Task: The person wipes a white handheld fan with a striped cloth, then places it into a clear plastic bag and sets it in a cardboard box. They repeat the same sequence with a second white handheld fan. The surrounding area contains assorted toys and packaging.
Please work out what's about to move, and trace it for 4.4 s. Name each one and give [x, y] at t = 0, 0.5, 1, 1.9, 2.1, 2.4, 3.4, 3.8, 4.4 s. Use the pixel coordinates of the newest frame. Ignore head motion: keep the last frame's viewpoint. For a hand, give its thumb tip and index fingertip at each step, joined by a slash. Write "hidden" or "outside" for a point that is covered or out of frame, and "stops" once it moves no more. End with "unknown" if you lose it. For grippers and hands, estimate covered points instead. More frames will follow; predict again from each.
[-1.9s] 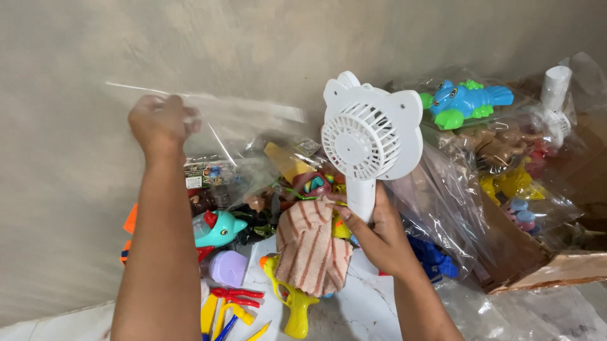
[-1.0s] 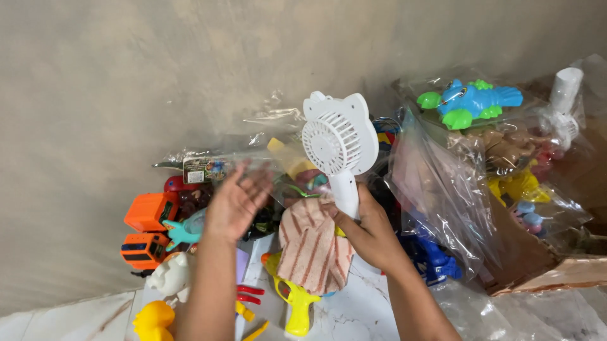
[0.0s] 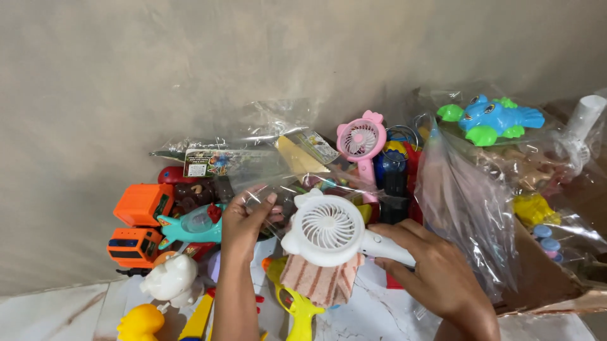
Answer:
white handheld fan: [343, 236] [353, 218] [347, 217] [334, 219] [331, 214] [326, 207] [324, 181] [300, 202] [298, 202]
clear plastic bag: [280, 166] [255, 161] [266, 167] [278, 166] [271, 164] [265, 155] [256, 165] [285, 180] [307, 200]
left hand: [270, 202]/[264, 187] [260, 198]/[203, 179] [272, 229]/[256, 182] [288, 210]/[283, 185] [287, 210]/[282, 182] [290, 210]/[284, 178] [248, 214]/[225, 202] [262, 217]/[262, 190] [249, 203]/[257, 198]
right hand: [389, 266]/[375, 230] [391, 245]/[387, 221] [381, 275]/[379, 231] [367, 264]/[356, 223] [364, 262]/[351, 217] [354, 254]/[349, 213] [345, 238]/[351, 197] [335, 256]/[330, 211] [336, 257]/[325, 214]

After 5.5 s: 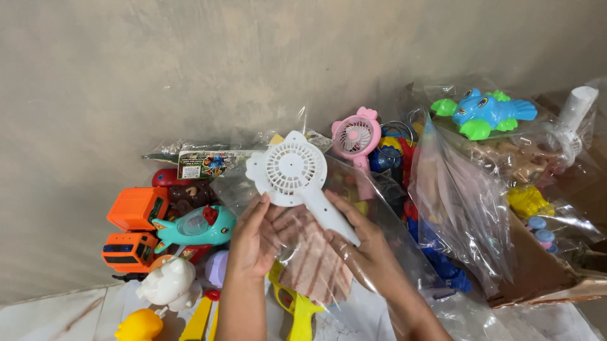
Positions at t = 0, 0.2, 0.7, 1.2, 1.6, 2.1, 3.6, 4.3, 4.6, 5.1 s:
white handheld fan: [303, 186] [297, 185] [202, 178] [278, 194] [315, 202] [312, 175] [299, 243] [292, 248] stops
clear plastic bag: [318, 213] [318, 213] [260, 193] [307, 227] [351, 230] [359, 206] [305, 184] [301, 200] [304, 215] [309, 224]
left hand: [263, 201]/[275, 193] [257, 201]/[266, 192] [172, 211]/[186, 195] [237, 205]/[249, 191] [249, 198]/[279, 188] [236, 211]/[236, 173] [212, 190]/[213, 197] [224, 196]/[224, 207] [235, 206]/[223, 212] [266, 228]/[258, 204]
right hand: [329, 238]/[327, 196] [331, 245]/[325, 206] [388, 213]/[390, 195] [352, 249]/[350, 217] [393, 216]/[395, 208] [393, 169]/[402, 161] [388, 146]/[388, 148] [381, 163]/[379, 185] [382, 188]/[389, 185] [384, 197]/[367, 176]

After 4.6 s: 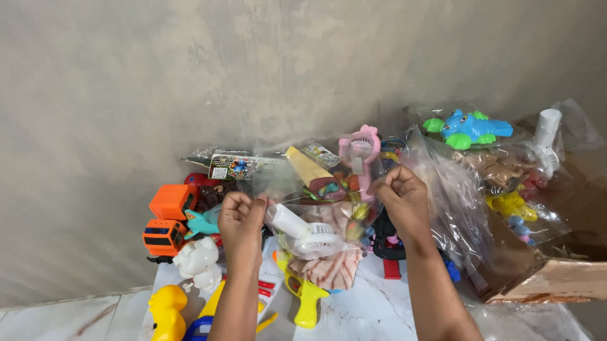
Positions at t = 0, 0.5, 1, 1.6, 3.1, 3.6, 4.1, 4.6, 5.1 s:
white handheld fan: [305, 235] [308, 235] [303, 235] [298, 219] [342, 227] [470, 132] outside [591, 176] [585, 198]
clear plastic bag: [316, 208] [320, 214] [317, 228] [304, 208] [343, 222] [494, 141] outside [584, 168] [584, 191]
left hand: [259, 200]/[250, 204] [285, 215]/[280, 196] [291, 240]/[277, 217] [263, 213]/[254, 201] [340, 231]/[326, 200] [281, 202]/[262, 185] [294, 203]/[280, 188] [312, 195]/[298, 180] [292, 204]/[279, 185]
right hand: [379, 188]/[385, 185] [381, 196]/[367, 178] [366, 216]/[366, 207] [353, 214]/[374, 156] [352, 224]/[351, 194] [547, 157]/[577, 144] outside [593, 175]/outside [591, 194]/outside

